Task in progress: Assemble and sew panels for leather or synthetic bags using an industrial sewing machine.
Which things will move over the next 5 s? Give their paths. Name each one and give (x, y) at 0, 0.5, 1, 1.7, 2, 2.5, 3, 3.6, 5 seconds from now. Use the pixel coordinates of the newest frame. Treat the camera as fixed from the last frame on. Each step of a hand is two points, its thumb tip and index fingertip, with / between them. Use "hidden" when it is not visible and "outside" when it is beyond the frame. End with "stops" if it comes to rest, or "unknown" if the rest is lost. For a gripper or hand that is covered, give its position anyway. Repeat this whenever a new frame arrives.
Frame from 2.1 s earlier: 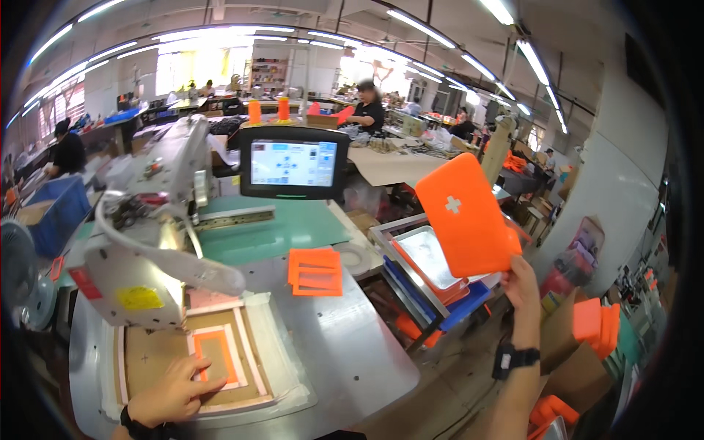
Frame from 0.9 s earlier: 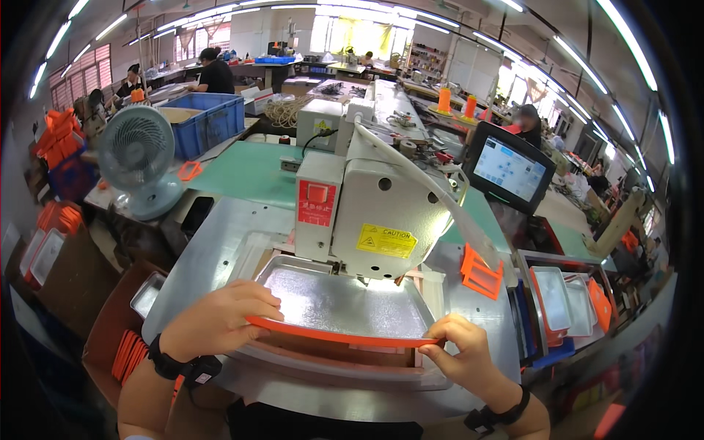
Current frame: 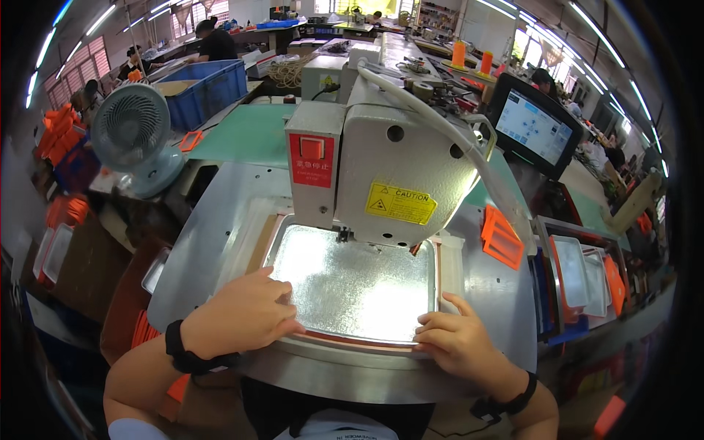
orange first-aid case panel with silver lining: (352, 284) (351, 286) (354, 288) (368, 281) (369, 287) (359, 283) (349, 287) (350, 288) (325, 285)
left hand: (293, 332)/(298, 308) (320, 316)/(361, 255) (326, 327)/(345, 270) (325, 352)/(333, 273) (321, 354)/(333, 275) (331, 348)/(341, 275) unknown
right hand: (420, 346)/(424, 339) (416, 348)/(422, 341) (417, 348)/(426, 345) (438, 270)/(425, 256) (431, 280)/(423, 266) (424, 326)/(431, 263) (431, 329)/(436, 253) (431, 332)/(437, 257) (406, 336)/(415, 265)

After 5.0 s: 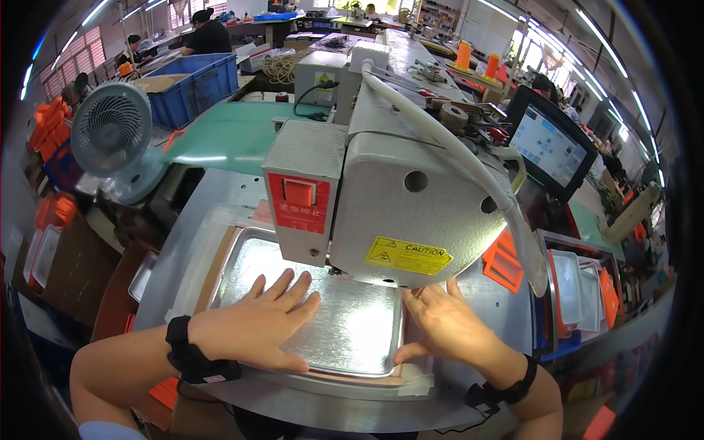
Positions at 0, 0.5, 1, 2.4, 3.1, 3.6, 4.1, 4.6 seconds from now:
orange first-aid case panel with silver lining: (310, 310) (309, 290) (326, 281) (352, 287) (341, 313) (305, 309) (241, 299) (137, 321)
left hand: (307, 366)/(309, 296) (301, 342)/(305, 276) (303, 315)/(305, 274) (349, 306)/(334, 282) (264, 296)/(258, 260) (206, 304)/(214, 273) (260, 354)/(252, 324) (141, 367)/(147, 336)
right hand: (395, 364)/(408, 289) (388, 343)/(396, 276) (389, 309)/(389, 265) (424, 298)/(417, 245) (418, 343)/(434, 292) (393, 326)/(403, 310) (347, 335)/(341, 312) (377, 338)/(380, 334)

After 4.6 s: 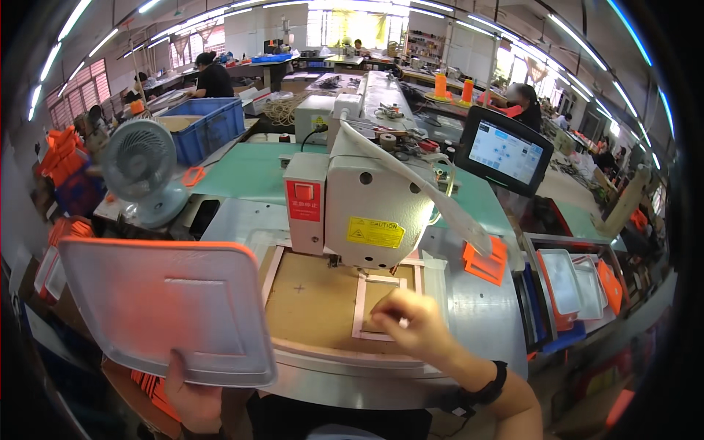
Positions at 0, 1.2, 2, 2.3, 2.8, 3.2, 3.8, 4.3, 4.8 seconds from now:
orange first-aid case panel with silver lining: (171, 312) (205, 278) (222, 283) (234, 295) (235, 290) (234, 291) (234, 289) (232, 289) (152, 290)
left hand: (171, 351)/(177, 328) (197, 331)/(197, 306) (215, 326)/(216, 307) (221, 330)/(215, 314) (225, 329)/(220, 312) (220, 329)/(219, 312) (220, 332)/(215, 312) (219, 331)/(214, 311) (171, 287)/(193, 267)
right hand: (374, 318)/(376, 315) (394, 315)/(394, 311) (354, 351)/(344, 314) (348, 365)/(336, 314) (354, 367)/(339, 315) (344, 371)/(335, 318) (345, 376)/(330, 321) (345, 376)/(329, 323) (358, 395)/(328, 344)

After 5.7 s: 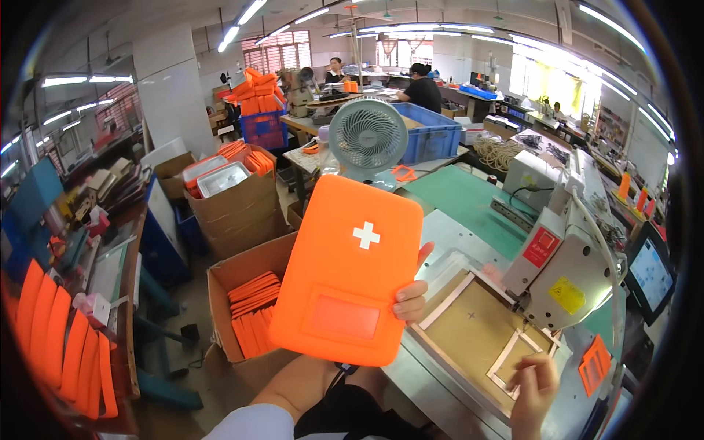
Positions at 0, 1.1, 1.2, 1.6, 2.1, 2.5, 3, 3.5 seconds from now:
orange first-aid case panel with silver lining: (350, 271) (347, 274) (347, 275) (349, 275) (348, 275) (346, 277) (262, 271) (279, 280)
small orange window frame patch: (345, 317) (344, 323) (344, 323) (344, 325) (345, 327) (334, 319) (262, 307) hidden
left hand: (381, 251)/(432, 252) (380, 252)/(432, 249) (381, 252)/(432, 249) (381, 252)/(432, 251) (377, 253)/(432, 253) (373, 255)/(421, 252) (291, 246)/(321, 231) (252, 284)/(252, 279)
right hand: (525, 369)/(527, 354) (589, 302)/(581, 308) (588, 303)/(581, 305) (587, 305)/(586, 298) (583, 309)/(588, 294) (571, 303)/(572, 298) (577, 307)/(577, 298) (590, 304)/(587, 303)

